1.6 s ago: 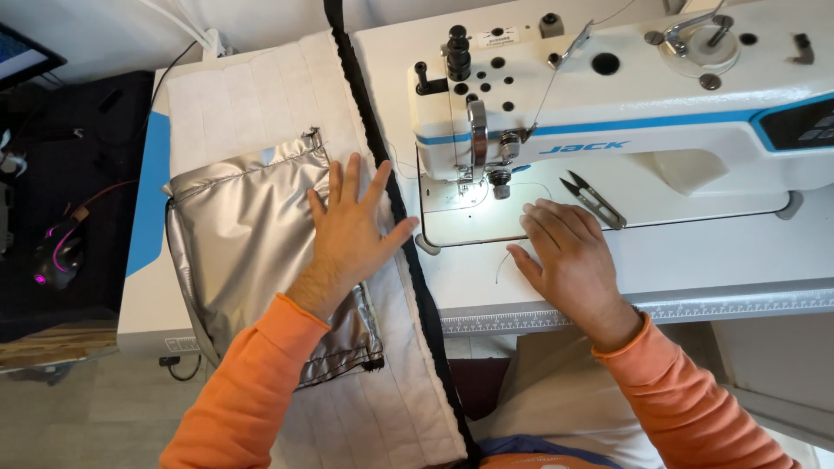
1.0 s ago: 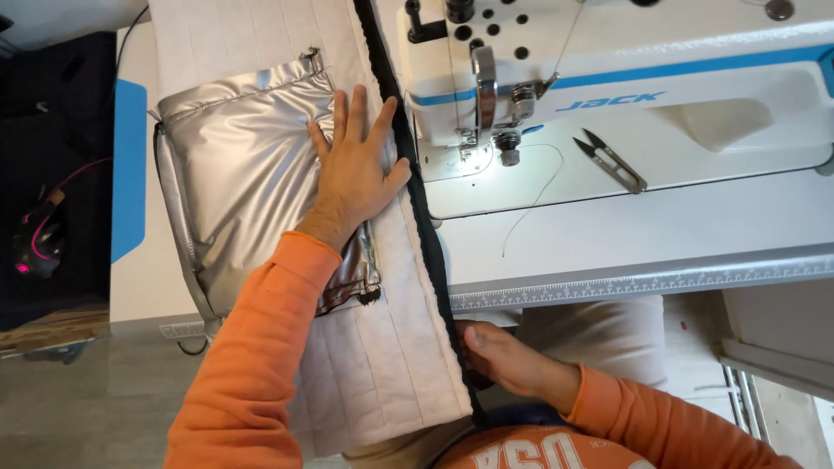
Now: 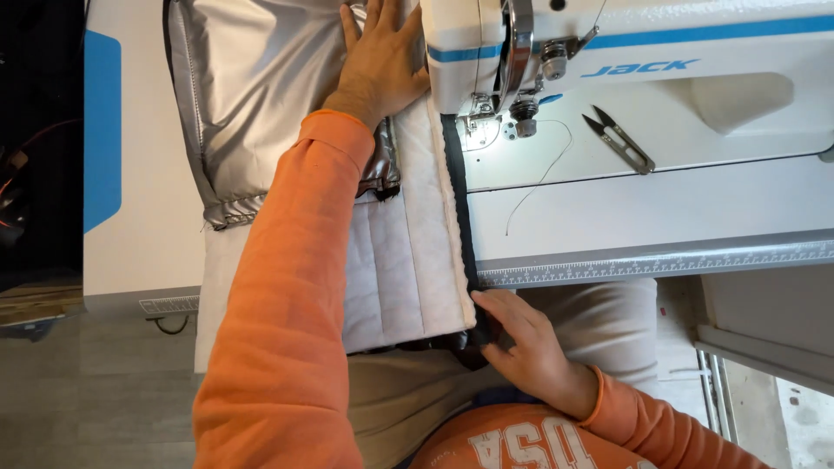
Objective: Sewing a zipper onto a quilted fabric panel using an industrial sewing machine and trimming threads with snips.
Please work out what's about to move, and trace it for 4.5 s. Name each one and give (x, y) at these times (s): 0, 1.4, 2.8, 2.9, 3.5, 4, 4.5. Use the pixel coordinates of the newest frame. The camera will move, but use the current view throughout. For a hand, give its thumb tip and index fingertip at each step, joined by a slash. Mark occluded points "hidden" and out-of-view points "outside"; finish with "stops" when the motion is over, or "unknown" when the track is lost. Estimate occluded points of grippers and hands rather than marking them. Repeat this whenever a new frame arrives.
quilted fabric panel with silver pocket and black zipper: (313, 91) (318, 143) (324, 137) (323, 136) (322, 123) (325, 116) (326, 105)
left hand: (442, 62)/outside (428, 255)/(434, 229) (437, 247)/(450, 213) (437, 246)/(449, 212) (434, 241)/(445, 205) (455, 210)/(460, 162) (469, 203)/(473, 157)
right hand: (488, 335)/(478, 295) (459, 328)/(453, 324) (467, 286)/(460, 216) (467, 285)/(458, 214) (474, 283)/(451, 207) (473, 277)/(466, 202) (483, 261)/(475, 192)

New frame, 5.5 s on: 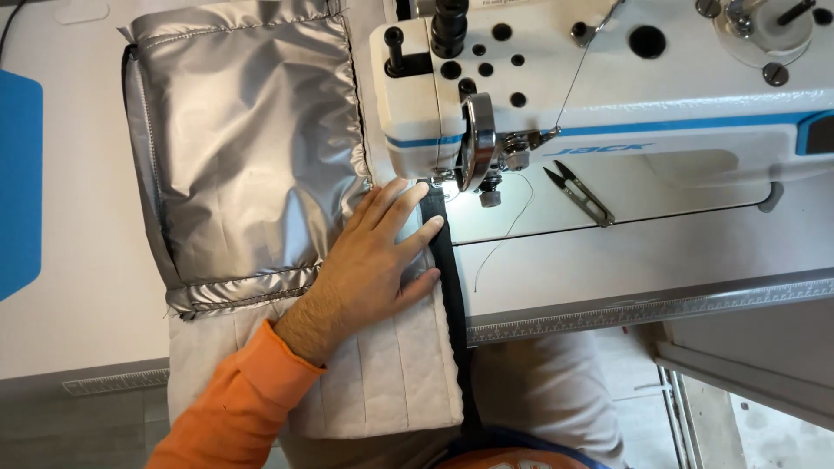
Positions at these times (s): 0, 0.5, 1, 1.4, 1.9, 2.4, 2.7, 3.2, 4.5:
quilted fabric panel with silver pocket and black zipper: (280, 169) (277, 171) (278, 162) (284, 168) (281, 172) (284, 159) (286, 158) stops
left hand: (440, 269)/(439, 221) (438, 269)/(443, 221) (442, 262)/(443, 214) (441, 268)/(444, 221) (440, 267)/(443, 222) (443, 261)/(444, 215) (442, 261)/(445, 215) (443, 259)/(444, 213) (440, 246)/(442, 205)

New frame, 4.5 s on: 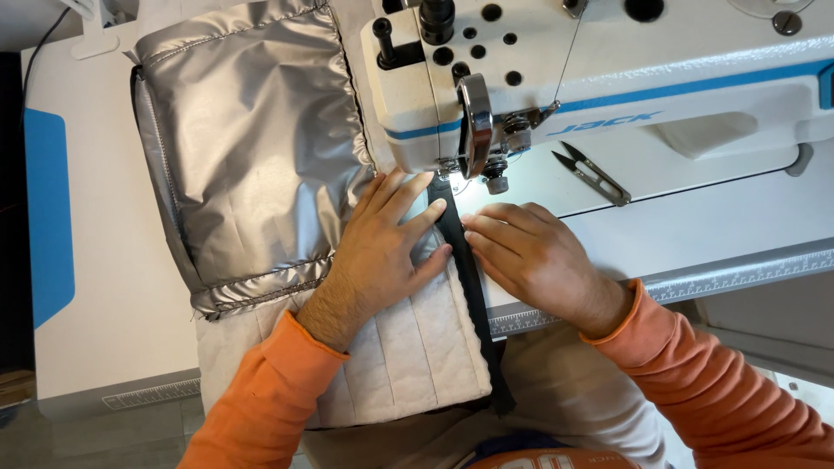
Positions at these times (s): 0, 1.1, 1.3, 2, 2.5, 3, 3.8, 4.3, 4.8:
quilted fabric panel with silver pocket and black zipper: (287, 167) (275, 150) (281, 156) (311, 181) (299, 179) (294, 174) (281, 153) (282, 134) (283, 139)
left hand: (448, 245)/(446, 204) (436, 217)/(437, 185) (432, 236)/(434, 195) (439, 355)/(468, 314) (450, 347)/(468, 317) (445, 337)/(465, 308) (431, 285)/(447, 249) (420, 252)/(439, 216) (429, 239)/(440, 229)
right hand: (468, 243)/(461, 235) (469, 249)/(455, 229) (485, 299)/(468, 277) (498, 390)/(471, 366) (494, 375)/(475, 358) (483, 363)/(470, 351) (466, 303)/(456, 287) (460, 263)/(447, 252) (460, 254)/(458, 252)

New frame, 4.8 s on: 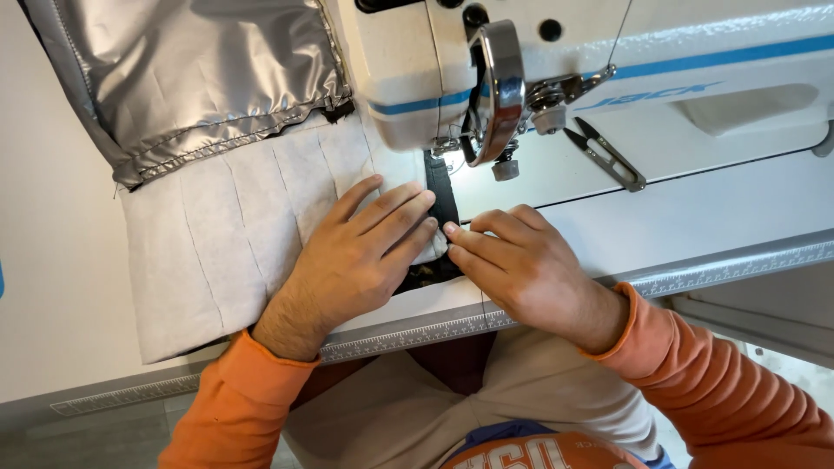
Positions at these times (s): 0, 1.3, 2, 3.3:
quilted fabric panel with silver pocket and black zipper: (235, 111) (230, 82) (222, 82) (214, 74)
left hand: (420, 235)/(432, 222) (414, 178)/(421, 173) (429, 211)/(420, 196) (412, 165)/(408, 158)
right hand: (455, 250)/(453, 248) (453, 230)/(450, 223) (447, 239)/(446, 222) (486, 208)/(493, 177)

